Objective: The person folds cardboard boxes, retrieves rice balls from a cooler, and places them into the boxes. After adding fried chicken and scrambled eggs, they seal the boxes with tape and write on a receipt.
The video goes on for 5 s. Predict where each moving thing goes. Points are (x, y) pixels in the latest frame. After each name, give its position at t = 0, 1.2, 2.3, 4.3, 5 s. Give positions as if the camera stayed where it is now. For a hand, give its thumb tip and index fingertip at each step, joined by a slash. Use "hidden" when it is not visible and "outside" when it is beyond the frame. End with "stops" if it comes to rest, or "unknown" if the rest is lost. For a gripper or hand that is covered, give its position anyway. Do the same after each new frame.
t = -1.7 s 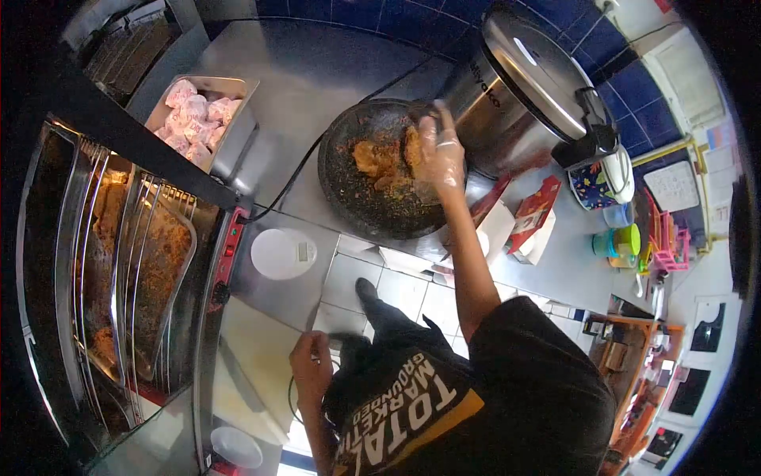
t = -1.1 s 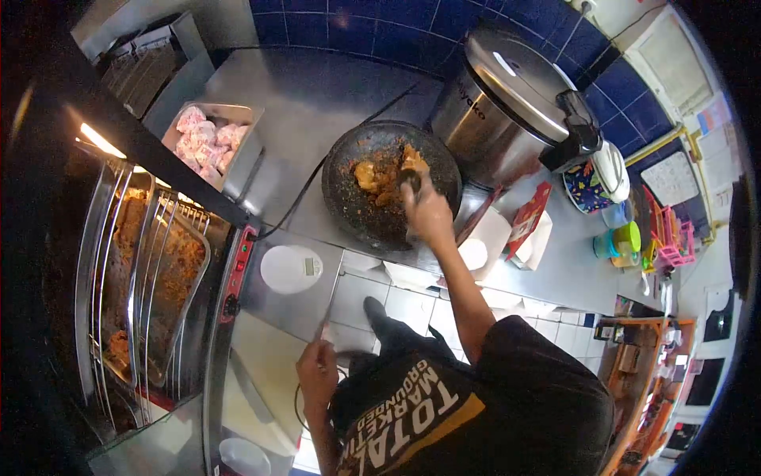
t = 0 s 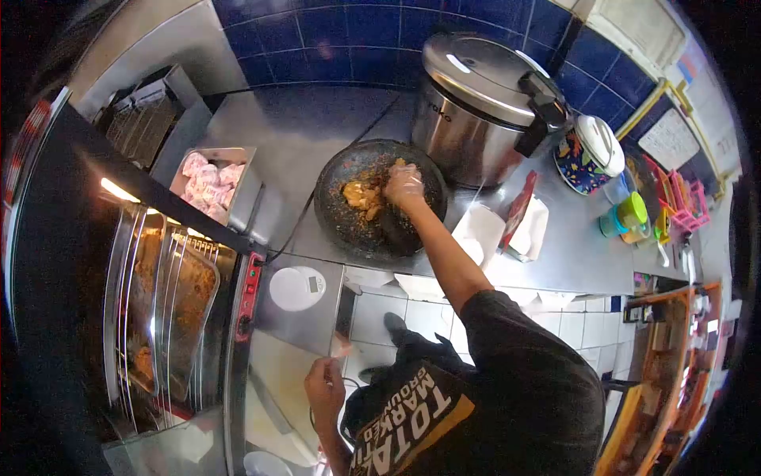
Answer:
darker fried chicken piece: (400, 169) (409, 175) hidden (469, 218) (469, 218)
large kitchen knife: (274, 413) (274, 413) (274, 413) hidden (252, 407)
left hand: (334, 364)/(336, 362) (351, 358)/(349, 357) (348, 352)/(347, 351) (245, 361)/(242, 351) (282, 421)/(275, 423)
right hand: (393, 179)/(396, 169) (407, 197)/(407, 182) (452, 204)/(468, 182) (509, 209)/(512, 190) (286, 358)/(286, 370)

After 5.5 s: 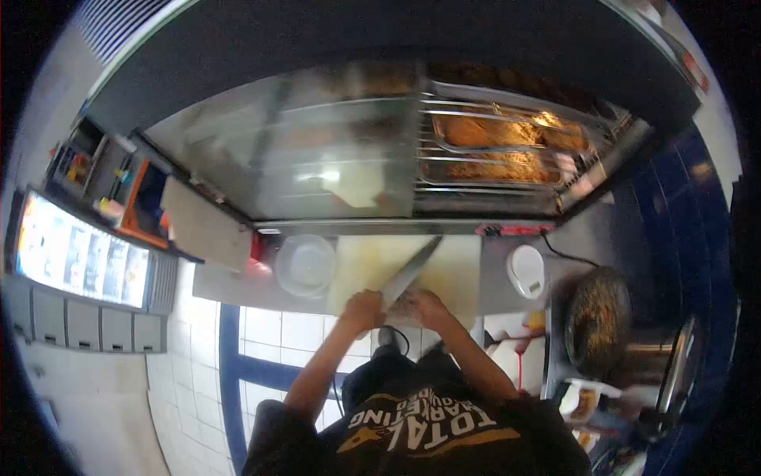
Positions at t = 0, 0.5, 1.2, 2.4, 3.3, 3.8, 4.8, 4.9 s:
darker fried chicken piece: (586, 405) (586, 405) (586, 405) (586, 405) (573, 461) outside outside outside
golden fried chicken piece: hidden hidden hidden (580, 434) outside outside outside outside
red and white cardboard meal box: (579, 403) (579, 403) (579, 403) (580, 398) (563, 461) outside outside outside
red and white cardboard meal box: hidden hidden hidden (580, 438) outside outside outside outside
large kitchen knife: (404, 276) (390, 282) (390, 282) hidden hidden hidden hidden hidden
sliding glass warmer door: (291, 149) (298, 150) (309, 146) hidden hidden hidden hidden hidden
left hand: (382, 316)/(374, 301) (227, 199)/(201, 187) (230, 196)/(214, 184) (562, 353)/(555, 350) (570, 453)/(566, 453) outside outside outside
right hand: (402, 297)/(394, 289) (434, 192)/(432, 175) (453, 182)/(459, 152) (557, 449)/(555, 452) outside outside outside outside

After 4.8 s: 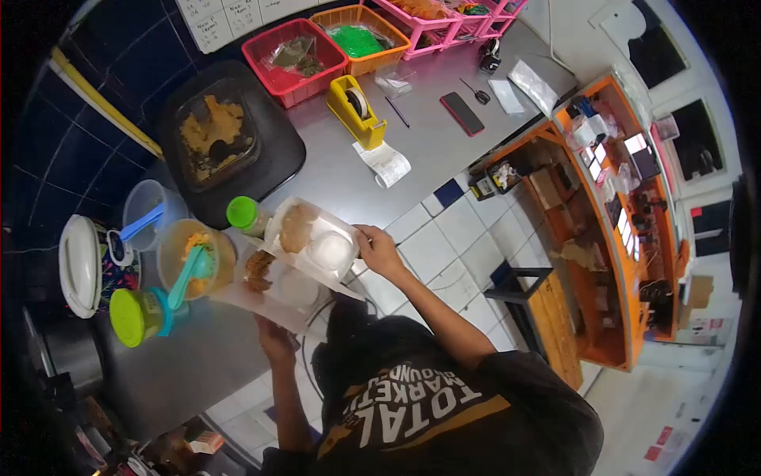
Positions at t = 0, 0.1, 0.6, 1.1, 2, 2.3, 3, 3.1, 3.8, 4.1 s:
darker fried chicken piece: (258, 269) (260, 260) (280, 276) (309, 219) hidden hidden hidden hidden hidden hidden
golden fried chicken piece: (296, 227) (297, 219) (332, 207) (366, 176) (338, 163) stops
red and white cardboard meal box: (278, 283) (280, 278) (296, 306) (315, 258) (296, 215) (297, 226) stops
red and white cardboard meal box: (313, 240) (314, 232) (350, 225) (375, 198) (352, 181) stops
orange sauce packet: hidden hidden hidden hidden (445, 11) (496, 6) hidden hidden hidden hidden
left hand: (257, 314)/(258, 296) (266, 305)/(267, 292) (307, 319)/(308, 311) (317, 282)/(310, 275) (313, 152)/(288, 154) (375, 106)/(356, 102) (444, 136)/(435, 131) (456, 150)/(447, 144) (464, 180)/(457, 176) (465, 169)/(456, 171)
right hand: (359, 233)/(355, 229) (358, 222)/(354, 218) (397, 226)/(396, 220) (416, 213)/(413, 206) (446, 9)/(446, 2) (507, 4)/(504, 5) (485, 46)/(486, 42) (478, 44)/(479, 42) (476, 36)/(475, 29) (508, 36)/(504, 37)

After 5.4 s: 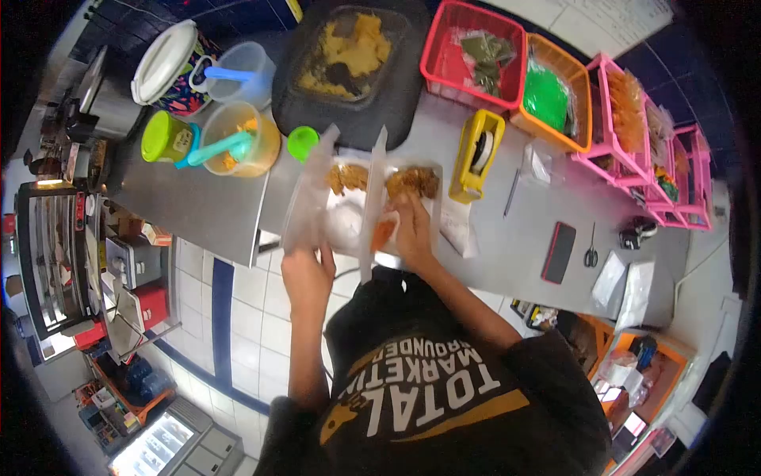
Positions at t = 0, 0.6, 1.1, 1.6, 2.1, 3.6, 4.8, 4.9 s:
black mesh food cover: (351, 71) (356, 67) (340, 54) outside outside outside stops
small bottle with green cap: (303, 144) (303, 144) (303, 144) (303, 144) (305, 142) (216, 125) stops
stacked jars with lime and blue lids: (170, 139) (170, 139) (170, 139) (170, 139) (170, 139) (175, 140) (161, 124) (161, 124)
clear sambal tub with teal spoon: (240, 140) (240, 140) (240, 140) (240, 140) (240, 140) (215, 46) stops
left hand: (319, 237)/(314, 229) (279, 59)/(287, 68) (253, 32)/(262, 42) outside outside (198, 152)/(170, 150) (214, 156)/(196, 146) (246, 147)/(234, 132)
right hand: (404, 199)/(392, 209) (409, 89)/(406, 97) (413, 79)/(401, 82) (377, 20)/(394, 16) (303, 159)/(305, 146) (222, 25)/(242, 35) (339, 93)/(345, 74) (348, 101)/(347, 74)

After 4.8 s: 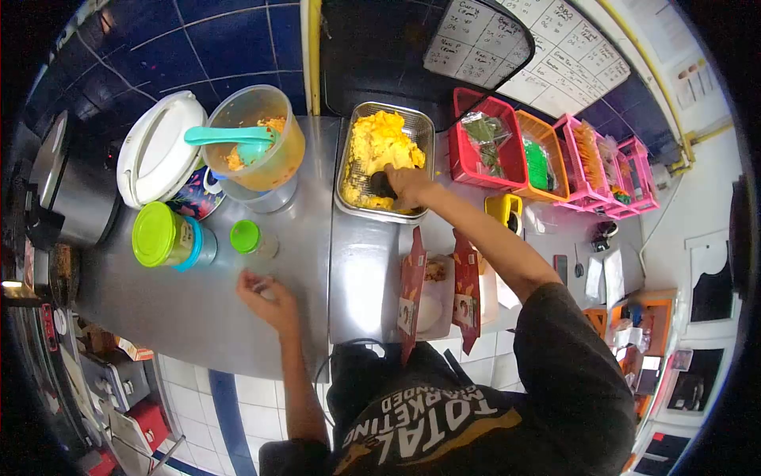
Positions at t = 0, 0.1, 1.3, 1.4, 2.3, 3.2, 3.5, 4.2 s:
black plastic scoop: (382, 183) (379, 182) (365, 174) (357, 190) (439, 262) (399, 130) (395, 150) (377, 195)
left hand: (269, 279)/(243, 270) (313, 266)/(296, 249) (372, 209)/(346, 198) (372, 210)/(346, 197) (395, 291)/(394, 279) (375, 209)/(387, 219) (369, 205)/(384, 212) (370, 203)/(385, 213)
right hand: (394, 196)/(392, 175) (399, 203)/(391, 174) (384, 186)/(377, 169) (375, 197)/(371, 182) (461, 278)/(461, 266) (415, 143)/(411, 123) (413, 161)/(405, 144) (385, 201)/(386, 191)

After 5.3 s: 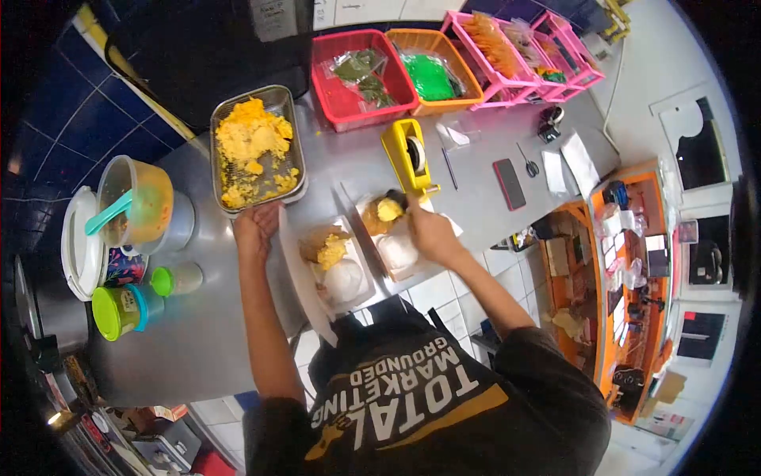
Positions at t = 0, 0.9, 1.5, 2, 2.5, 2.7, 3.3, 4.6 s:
red and white cardboard meal box: (333, 267) (333, 267) (333, 267) (333, 267) (333, 267) (333, 267) (278, 281) (259, 303)
red and white cardboard meal box: (390, 238) (390, 238) (390, 238) (390, 238) (390, 238) (390, 238) (377, 254) (368, 263)
black plastic scoop: (396, 202) (265, 150) (242, 160) stops
green sambal packet: hidden hidden (364, 85) (386, 187) (367, 272) (363, 289) hidden hidden
green sambal packet: hidden hidden (374, 84) (438, 159) (436, 271) (426, 274) (369, 293) (369, 293)
left hand: (253, 202)/(270, 199) (261, 234)/(275, 228) (256, 300)/(266, 292) (400, 210)/(379, 179) (358, 303)/(357, 291) (360, 301)/(361, 289) (281, 336)/(280, 328) (319, 261)/(313, 257)
right hand: (415, 221)/(412, 199) (290, 160)/(271, 138) (370, 86)/(372, 83) (394, 203)/(404, 188) (425, 268)/(419, 268) (418, 265)/(413, 264) (387, 293)/(386, 294) (404, 208)/(410, 189)

